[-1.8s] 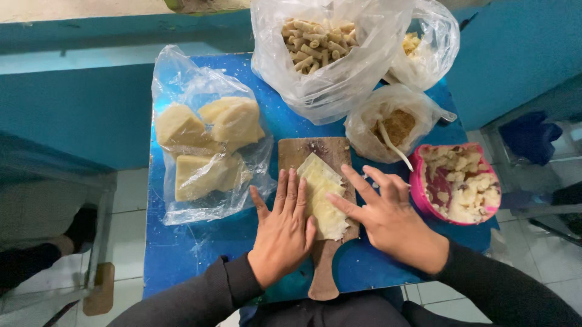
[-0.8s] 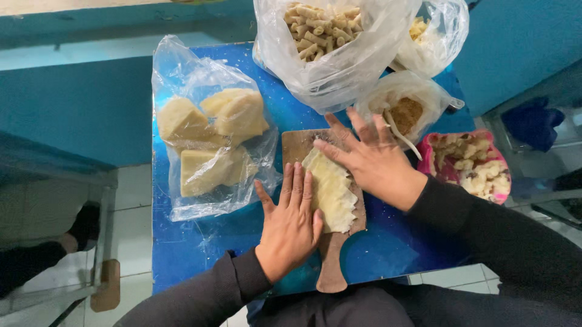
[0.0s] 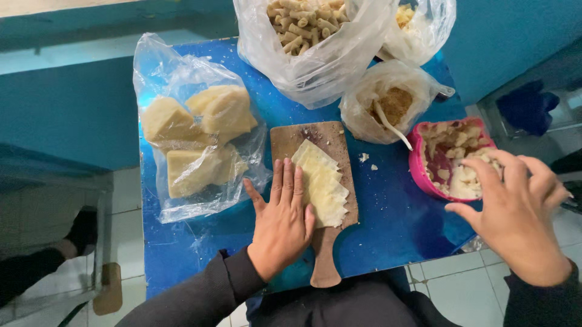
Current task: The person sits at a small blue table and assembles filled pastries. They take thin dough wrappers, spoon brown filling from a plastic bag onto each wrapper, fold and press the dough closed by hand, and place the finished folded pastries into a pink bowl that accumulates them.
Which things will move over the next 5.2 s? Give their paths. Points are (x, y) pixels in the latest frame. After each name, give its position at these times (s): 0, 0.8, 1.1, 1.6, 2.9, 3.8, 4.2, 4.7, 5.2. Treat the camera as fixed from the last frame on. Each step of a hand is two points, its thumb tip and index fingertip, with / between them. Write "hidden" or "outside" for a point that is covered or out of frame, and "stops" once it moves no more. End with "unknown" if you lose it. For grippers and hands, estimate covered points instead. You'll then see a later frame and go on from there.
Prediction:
pink bowl of pale paste: (452, 159) (450, 141) stops
right hand: (450, 214)/(469, 166) (427, 190)/(444, 181) (443, 195)/(456, 179) (449, 196)/(456, 174) (339, 156)/(311, 142) (345, 175)/(312, 160) (355, 172)/(331, 154) (354, 181)/(336, 170) (349, 180)/(321, 166)

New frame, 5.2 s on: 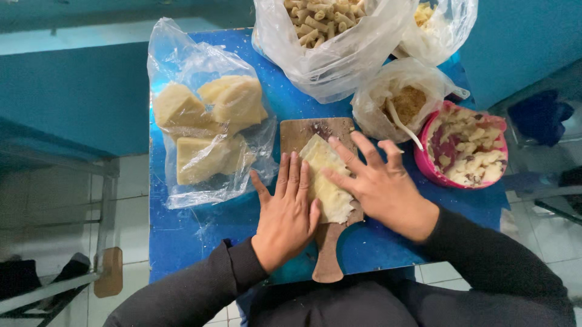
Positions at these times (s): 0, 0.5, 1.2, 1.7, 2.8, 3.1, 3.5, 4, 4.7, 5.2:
white plastic spoon: (401, 125) (405, 122) (410, 110) (415, 105) (413, 120) (363, 173) (338, 201) (333, 203) (385, 151) (417, 116)
left hand: (317, 200)/(303, 162) (314, 195)/(299, 156) (313, 191)/(298, 147) (306, 190)/(303, 153) (309, 190)/(301, 190) (310, 195)/(300, 196) (309, 203)/(297, 199) (307, 199)/(302, 194) (319, 213)/(307, 206) (316, 209)/(308, 207)
right hand: (355, 180)/(328, 165) (407, 143)/(410, 120) (408, 122)/(411, 105) (425, 94)/(424, 94) (452, 99)/(438, 105) (389, 154)/(378, 158) (357, 222)/(346, 208) (368, 233)/(342, 214) (409, 164)/(411, 157) (433, 106)/(431, 106)

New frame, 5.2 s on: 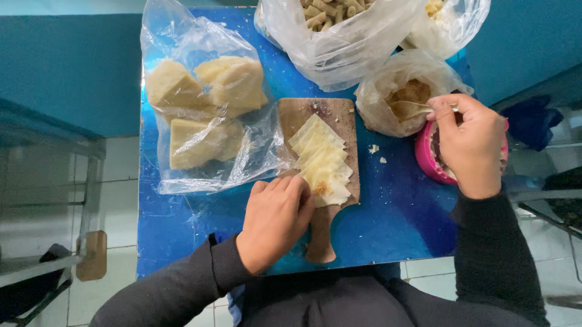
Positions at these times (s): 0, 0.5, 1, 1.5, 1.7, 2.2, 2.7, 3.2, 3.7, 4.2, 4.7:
white plastic spoon: (420, 109) (433, 103) (377, 168) (352, 184) (360, 178) (419, 109) (406, 121) stops
left hand: (312, 199)/(304, 197) (310, 200)/(314, 184) (315, 202)/(323, 182) (313, 196)/(312, 181) (312, 194)/(305, 185) (310, 195)/(304, 185) (318, 195)/(317, 185) (316, 201)/(319, 191) (313, 199)/(321, 184) (318, 200)/(319, 192) (319, 188)/(315, 186)
right hand: (438, 100)/(435, 100) (460, 94)/(454, 98) (411, 164)/(401, 163) (375, 192)/(371, 188) (387, 177)/(381, 173) (432, 112)/(433, 105) (345, 198)/(354, 195) (343, 196)/(347, 191) (335, 193)/(336, 182) (336, 212)/(329, 190) (331, 188)/(337, 186)

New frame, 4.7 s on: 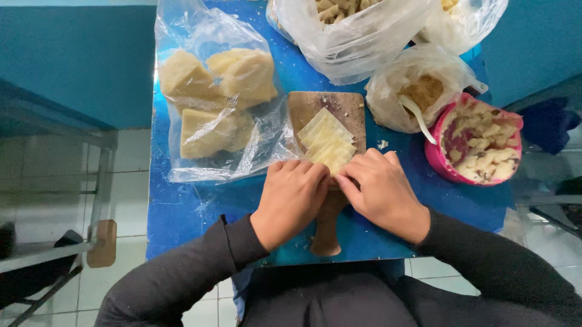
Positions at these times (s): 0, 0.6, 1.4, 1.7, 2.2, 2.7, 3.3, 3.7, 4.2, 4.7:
white plastic spoon: (417, 114) (417, 114) (417, 114) (417, 114) (417, 114) (417, 114) (414, 113) (423, 107) (427, 92) (424, 91)
thin dough wrapper: (332, 175) (330, 169) (329, 165) (326, 163) (326, 157) (333, 142) (342, 103) hidden hidden hidden
left hand: (326, 181)/(323, 179) (318, 183)/(317, 177) (319, 183)/(319, 175) (318, 174)/(320, 167) (315, 171)/(320, 164) (318, 166)/(314, 146) (324, 109)/(328, 104) (343, 91)/(344, 63) (280, 151)/(263, 156) (312, 168)/(300, 159)
right hand: (339, 182)/(344, 180) (342, 184)/(337, 176) (339, 178)/(334, 172) (339, 171)/(333, 165) (340, 174)/(328, 160) (343, 148)/(340, 129) (408, 138)/(429, 113) (431, 116)/(432, 107) (421, 90)/(428, 76) (443, 79)/(434, 83)

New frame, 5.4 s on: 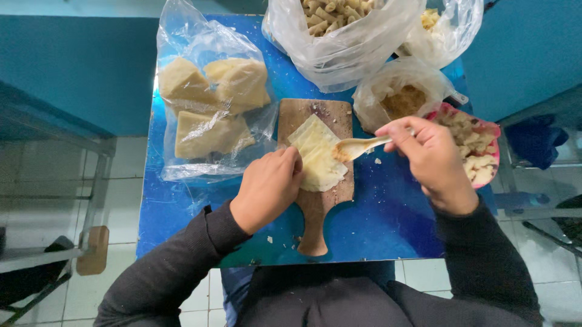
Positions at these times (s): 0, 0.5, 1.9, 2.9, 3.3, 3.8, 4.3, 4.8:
white plastic spoon: (366, 144) (331, 174) (415, 117) stops
left hand: (301, 174)/(294, 166) (296, 176)/(290, 165) (310, 178)/(313, 165) (312, 187)/(319, 179) (306, 192)/(318, 184) (311, 187)/(316, 182) (313, 184)/(314, 178) (314, 177)/(316, 174)
right hand: (392, 129)/(382, 132) (357, 190)/(340, 178) (332, 186)/(338, 183) (329, 180)/(332, 167) (337, 170)/(343, 158) (331, 196)/(327, 185) (327, 194)/(330, 173) (329, 177)/(335, 174)

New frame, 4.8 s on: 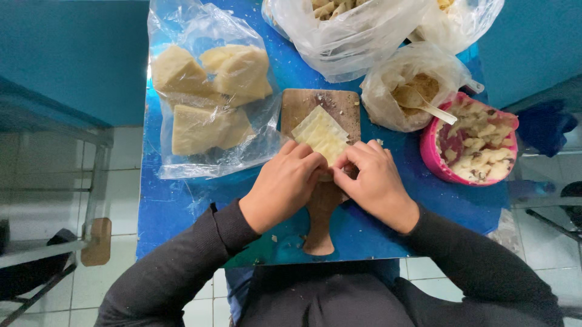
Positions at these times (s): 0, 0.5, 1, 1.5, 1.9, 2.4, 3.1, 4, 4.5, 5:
white plastic spoon: (430, 108) (430, 108) (430, 108) (430, 108) (430, 108) (430, 108) (430, 108) (425, 105) (423, 97) (431, 97)
thin dough wrapper: (329, 169) (324, 166) (326, 160) (326, 155) (325, 155) (324, 154) (321, 144) (354, 27) hidden hidden
left hand: (319, 173)/(321, 169) (308, 173)/(316, 169) (318, 167)/(316, 165) (311, 165)/(320, 161) (311, 168)/(315, 161) (310, 164)/(314, 158) (312, 161)/(315, 142) (341, 34)/(340, 24) (306, 96)/(290, 99) (296, 141)/(279, 137)
right hand: (334, 171)/(341, 168) (333, 177)/(330, 168) (331, 165)/(336, 164) (335, 166)/(331, 160) (332, 164)/(331, 159) (332, 164)/(330, 157) (335, 153)/(325, 140) (415, 125)/(440, 104) (427, 104)/(432, 94) (464, 89)/(454, 90)

